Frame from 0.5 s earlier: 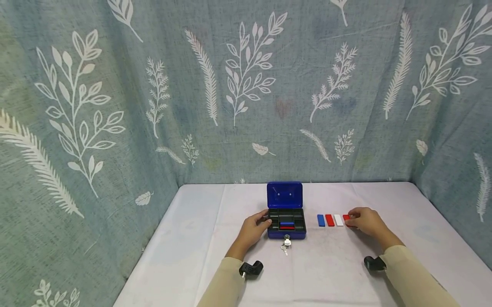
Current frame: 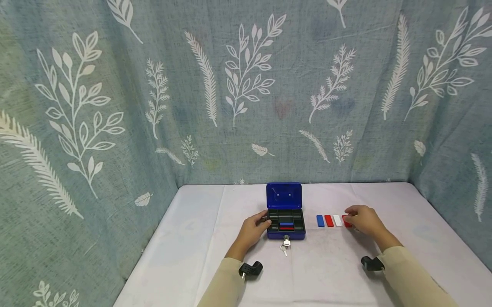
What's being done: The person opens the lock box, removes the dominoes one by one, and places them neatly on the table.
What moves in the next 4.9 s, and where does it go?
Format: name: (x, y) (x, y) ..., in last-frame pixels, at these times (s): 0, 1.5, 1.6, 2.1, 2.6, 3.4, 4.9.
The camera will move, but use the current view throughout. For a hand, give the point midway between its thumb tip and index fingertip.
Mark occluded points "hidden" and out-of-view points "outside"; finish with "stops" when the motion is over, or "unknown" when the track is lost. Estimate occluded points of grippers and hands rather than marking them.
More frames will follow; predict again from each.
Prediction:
right hand: (335, 216) (294, 212) (292, 212) (283, 217) (277, 221) (276, 221) (278, 226)

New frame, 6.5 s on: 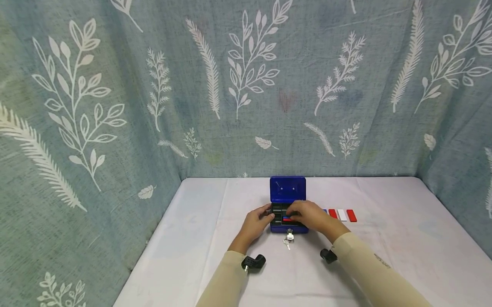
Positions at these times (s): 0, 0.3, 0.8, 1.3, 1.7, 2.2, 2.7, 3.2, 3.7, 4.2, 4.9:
red domino: (288, 221) (289, 220) (289, 221) (289, 220) (289, 220) (289, 217) (290, 213) (294, 210) (296, 210) (298, 210) (307, 211)
right hand: (279, 217) (280, 220) (280, 221) (281, 220) (281, 219) (281, 215) (282, 208) (284, 205) (287, 206) (289, 206) (299, 208)

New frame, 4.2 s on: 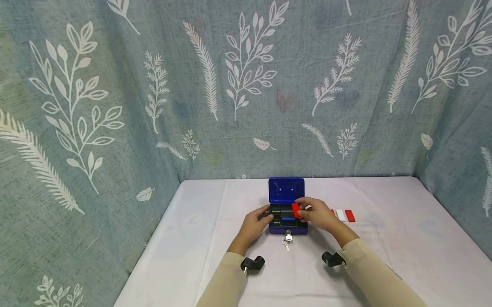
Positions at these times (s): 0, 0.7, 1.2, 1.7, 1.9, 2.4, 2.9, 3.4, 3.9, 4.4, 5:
red domino: (296, 211) (306, 211) (315, 213) (323, 213) (327, 212) (334, 213) (340, 213) (347, 214) (352, 215) (357, 214) (359, 215)
right hand: (287, 207) (298, 208) (306, 209) (314, 209) (318, 209) (325, 210) (331, 211) (338, 211) (343, 212) (348, 213) (351, 213)

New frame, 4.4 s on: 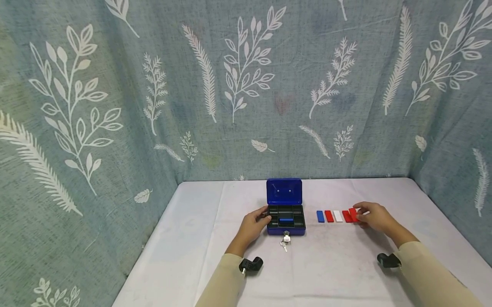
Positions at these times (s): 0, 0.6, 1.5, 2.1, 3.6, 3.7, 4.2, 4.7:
right hand: (345, 213) (348, 213) (348, 213) (348, 214) (349, 213) (348, 213) (334, 211) (313, 206)

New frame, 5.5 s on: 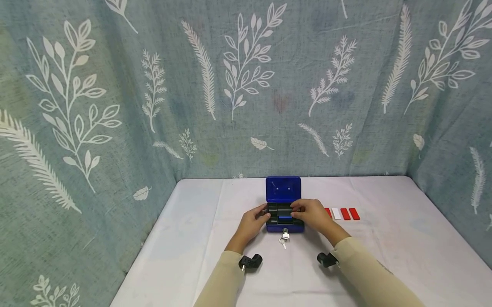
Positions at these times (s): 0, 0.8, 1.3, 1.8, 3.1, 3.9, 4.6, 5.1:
blue domino: (285, 217) (284, 217) (284, 217) (286, 214) (303, 212) (334, 213) (344, 215) (352, 216)
right hand: (281, 210) (273, 217) (274, 217) (275, 213) (294, 208) (323, 211) (333, 213) (341, 215)

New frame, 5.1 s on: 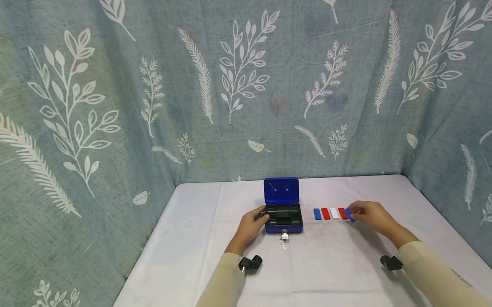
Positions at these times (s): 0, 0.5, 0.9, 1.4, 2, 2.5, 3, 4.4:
blue domino: (350, 215) (355, 217) (359, 215) stops
right hand: (339, 214) (345, 215) (349, 214) (353, 212) stops

